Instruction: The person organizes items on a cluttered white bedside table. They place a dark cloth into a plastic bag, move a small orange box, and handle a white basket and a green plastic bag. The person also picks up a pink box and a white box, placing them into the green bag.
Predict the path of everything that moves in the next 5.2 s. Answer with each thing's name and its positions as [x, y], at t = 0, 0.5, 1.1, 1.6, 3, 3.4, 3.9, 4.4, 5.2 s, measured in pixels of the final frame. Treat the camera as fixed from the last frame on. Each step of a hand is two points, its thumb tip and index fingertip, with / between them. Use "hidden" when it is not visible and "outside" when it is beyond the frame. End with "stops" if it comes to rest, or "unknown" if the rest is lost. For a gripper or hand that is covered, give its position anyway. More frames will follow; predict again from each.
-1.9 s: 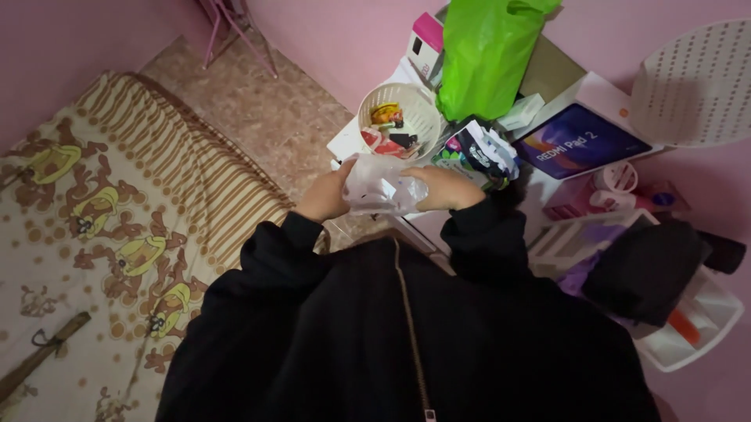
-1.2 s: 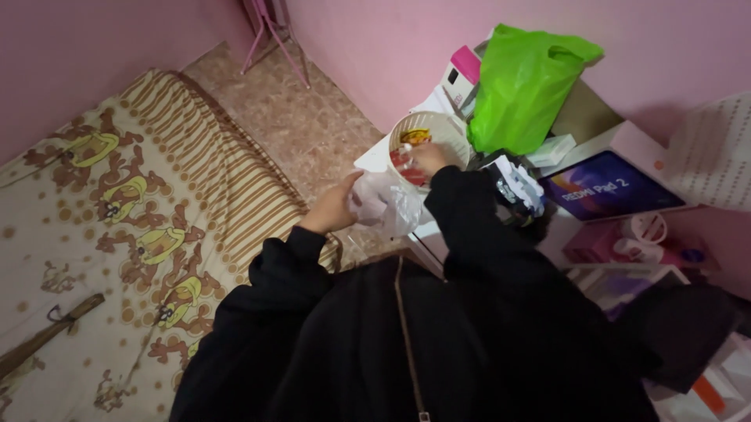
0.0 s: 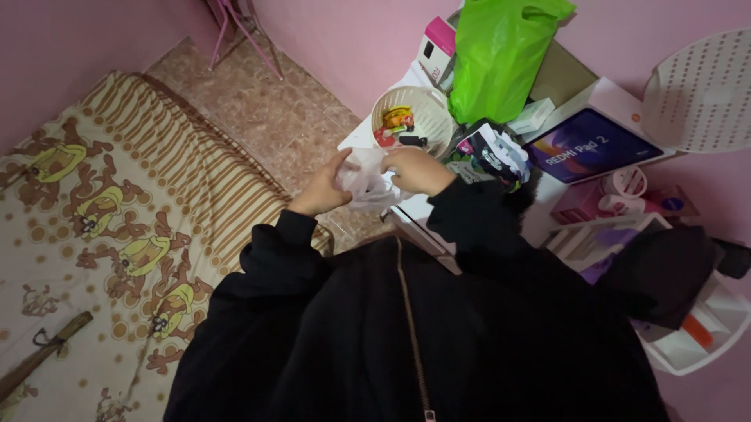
clear plastic bag: [367, 179] [381, 185] [380, 194] [380, 197] [383, 192] [387, 193] [384, 193] [382, 203] [389, 216]
round white basket: [413, 123] [413, 123] [413, 123] [413, 123] [413, 123] [413, 123] [413, 123] [418, 140] [415, 150]
yellow sachet: [397, 117] [397, 117] [397, 117] [397, 117] [397, 117] [397, 117] [398, 143] [406, 156] [392, 161]
red sachet: [388, 137] [388, 137] [388, 137] [388, 137] [388, 137] [388, 137] [387, 133] [392, 155] hidden
left hand: [354, 198]/[355, 148] [357, 198]/[361, 150] [359, 195]/[364, 149] [360, 196]/[365, 152] [362, 198]/[366, 154] [366, 201]/[370, 156] [364, 198]/[369, 155] [369, 198]/[371, 156] [375, 214]/[382, 171]
right hand: [389, 177]/[379, 172] [416, 152]/[413, 138] [419, 123]/[413, 119] [412, 169]/[408, 161] [425, 144]/[425, 153] [415, 125]/[411, 111] [400, 159]/[395, 140] [415, 169]/[412, 160] [444, 155]/[446, 130]

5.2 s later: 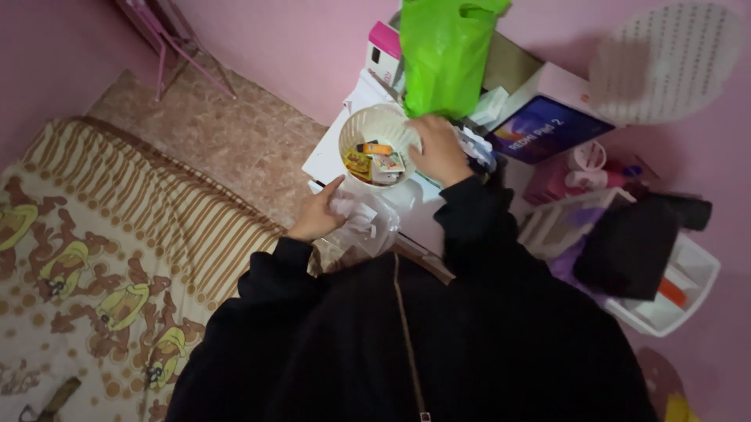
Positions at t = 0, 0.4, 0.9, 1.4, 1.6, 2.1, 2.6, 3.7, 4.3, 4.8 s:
clear plastic bag: [364, 219] [381, 222] [378, 221] [371, 219] [368, 219] [365, 210] [364, 218] [389, 218] [514, 199] [515, 180]
black and green printed soft packet: [469, 148] [444, 160] [425, 104] [366, 138] [365, 142] [368, 146] [381, 153] [394, 151] [393, 141] [393, 141]
left hand: [349, 220]/[348, 175] [363, 221]/[368, 176] [358, 216]/[360, 175] [354, 218]/[353, 176] [353, 216]/[353, 174] [346, 168]/[356, 158] [377, 162]/[373, 137] [402, 162]/[416, 134] [539, 159]/[552, 127] [542, 139]/[554, 102]
right hand: [407, 149]/[405, 124] [451, 174]/[458, 148] [467, 129]/[457, 87] [355, 167]/[363, 119] [358, 145]/[355, 110] [366, 148]/[368, 115] [375, 159]/[384, 131] [492, 152]/[501, 131] [580, 147]/[618, 132] [651, 108]/[670, 116]

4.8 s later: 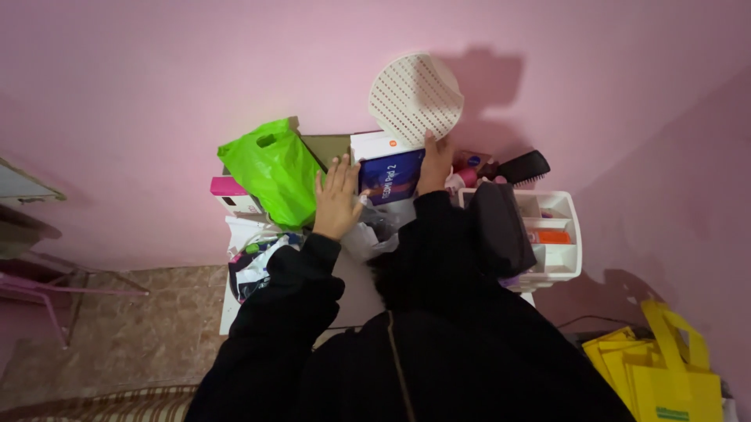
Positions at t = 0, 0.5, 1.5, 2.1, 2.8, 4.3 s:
clear plastic bag: [375, 232] [358, 259] [294, 331] [297, 332] [303, 332] [296, 344]
round white basket: [265, 267] [265, 267] [265, 267] [265, 267] [271, 272] [263, 284]
round white perforated lid: [415, 98] [352, 152] [268, 263] [269, 269] [268, 267] [260, 283]
left hand: [370, 192]/[359, 163] [341, 237]/[331, 213] [249, 287]/[237, 270] [274, 290]/[256, 267] [269, 284]/[211, 280] [253, 298]/[258, 311]
right hand: [426, 126]/[445, 121] [397, 163]/[394, 157] [301, 244]/[305, 246] [303, 263]/[286, 242] [288, 265]/[309, 229] [262, 273]/[271, 259]

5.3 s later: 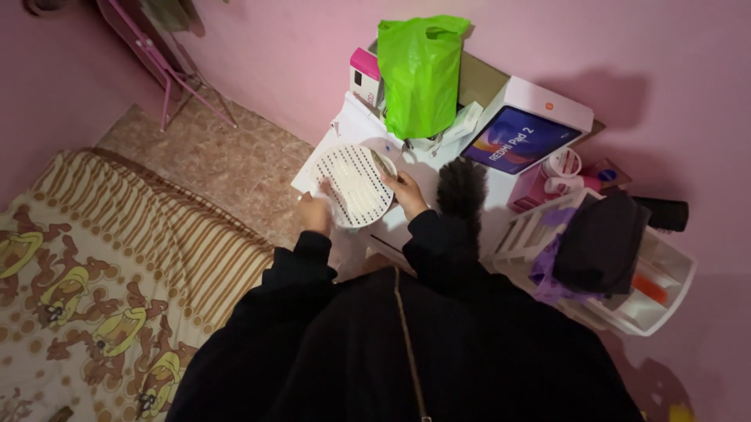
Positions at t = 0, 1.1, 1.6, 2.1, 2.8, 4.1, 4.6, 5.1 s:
clear plastic bag: [350, 250] [328, 251] [333, 292] [365, 383] [351, 394] [260, 316] [246, 315] [236, 312]
round white basket: [356, 185] [360, 189] [366, 230] [392, 325] [378, 334] [298, 263] [285, 260] [275, 256]
round white perforated lid: [353, 184] [360, 185] [365, 223] [388, 314] [374, 325] [296, 259] [283, 256] [272, 251]
black feather duster: [461, 202] [461, 201] [468, 248] [478, 256] [478, 270] [378, 239] [369, 235] [365, 223]
left hand: [328, 181]/[317, 184] [323, 166]/[328, 169] [324, 207]/[334, 209] [356, 303]/[350, 300] [344, 314]/[341, 316] [263, 241]/[259, 248] [248, 243]/[242, 259] [235, 238]/[233, 247]
right hand: [378, 174]/[385, 180] [428, 201]/[439, 195] [451, 290]/[476, 283] [463, 298]/[466, 288] [444, 309]/[453, 311] [378, 314]/[390, 315] [374, 313]/[388, 300] [370, 303]/[380, 297]

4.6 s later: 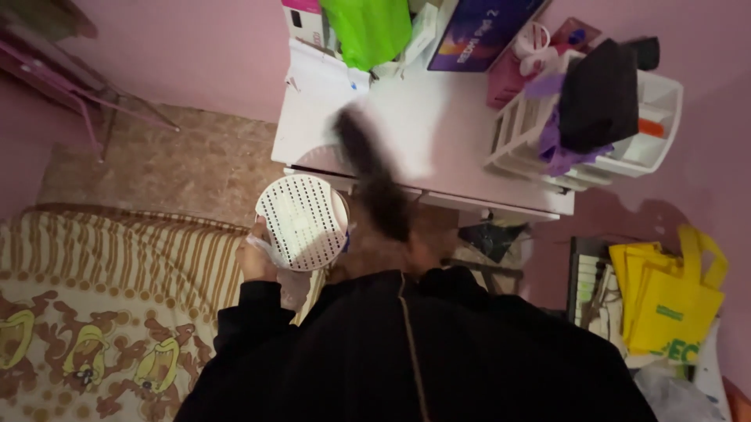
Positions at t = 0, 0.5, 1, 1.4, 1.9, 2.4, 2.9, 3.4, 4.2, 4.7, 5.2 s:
clear plastic bag: [291, 285] [279, 288] [294, 252] [305, 254] [305, 219] [306, 215] [293, 223] [304, 200] [434, 78] [428, 101] [384, 110]
round white basket: [306, 223] [294, 224] [315, 188] [338, 190] [353, 159] [350, 158] [342, 176] [344, 145] [474, 79] [468, 81] [468, 72]
round white perforated lid: [302, 222] [287, 223] [311, 187] [333, 189] [350, 156] [347, 155] [338, 173] [341, 138] [479, 68] [472, 69] [471, 60]
black feather duster: [373, 173] [365, 163] [376, 176] [462, 167] [398, 202] [470, 127] [401, 152] [404, 140] [422, 139] stops
left hand: [264, 221]/[264, 238] [248, 222]/[249, 232] [274, 169]/[284, 171] [295, 168]/[308, 163] [312, 126]/[311, 138] [295, 138]/[297, 142] [309, 134]/[313, 139] [302, 102]/[309, 116] [453, 37]/[436, 48] [436, 60]/[431, 53] [402, 52]/[397, 47]
right hand: [399, 246]/[407, 231] [393, 239]/[398, 231] [393, 239]/[404, 232] [433, 226]/[436, 233] [412, 222]/[412, 209] [448, 190]/[455, 188] [442, 222]/[443, 207] [452, 155]/[447, 154] [469, 123]/[464, 123] [470, 125]/[469, 127] [438, 92]/[443, 79]

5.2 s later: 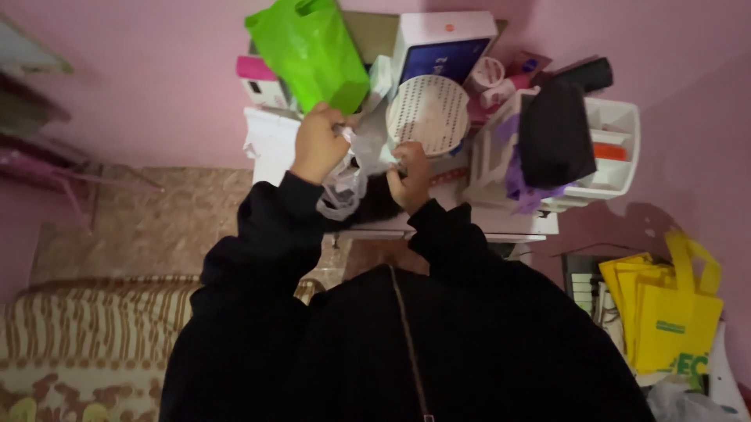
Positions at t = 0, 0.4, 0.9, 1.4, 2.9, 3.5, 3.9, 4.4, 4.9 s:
clear plastic bag: [343, 188] [288, 218] [261, 214] [267, 189] [266, 174] [281, 165] [252, 138] [220, 144] [228, 134]
black feather duster: [378, 200] [370, 196] [353, 181] [333, 178] stops
white sheet of paper: [273, 136] [273, 136] [273, 136] [283, 136] [277, 93] [308, 89] [371, 21] [358, 21] [363, 15]
left hand: [350, 131]/[345, 127] [253, 178]/[251, 174] [222, 196]/[221, 187] [219, 173]/[212, 163] [281, 118]/[275, 107] [299, 109]/[292, 103] [218, 102]/[212, 79] [186, 115]/[176, 96] [188, 109]/[174, 88]
right hand: [393, 164]/[394, 154] [335, 224]/[330, 197] [344, 193]/[341, 175] [324, 140]/[321, 138] [271, 106]/[276, 95] [314, 84]/[319, 70] [382, 26]/[386, 34] [367, 29]/[372, 11] [329, 75]/[349, 99]

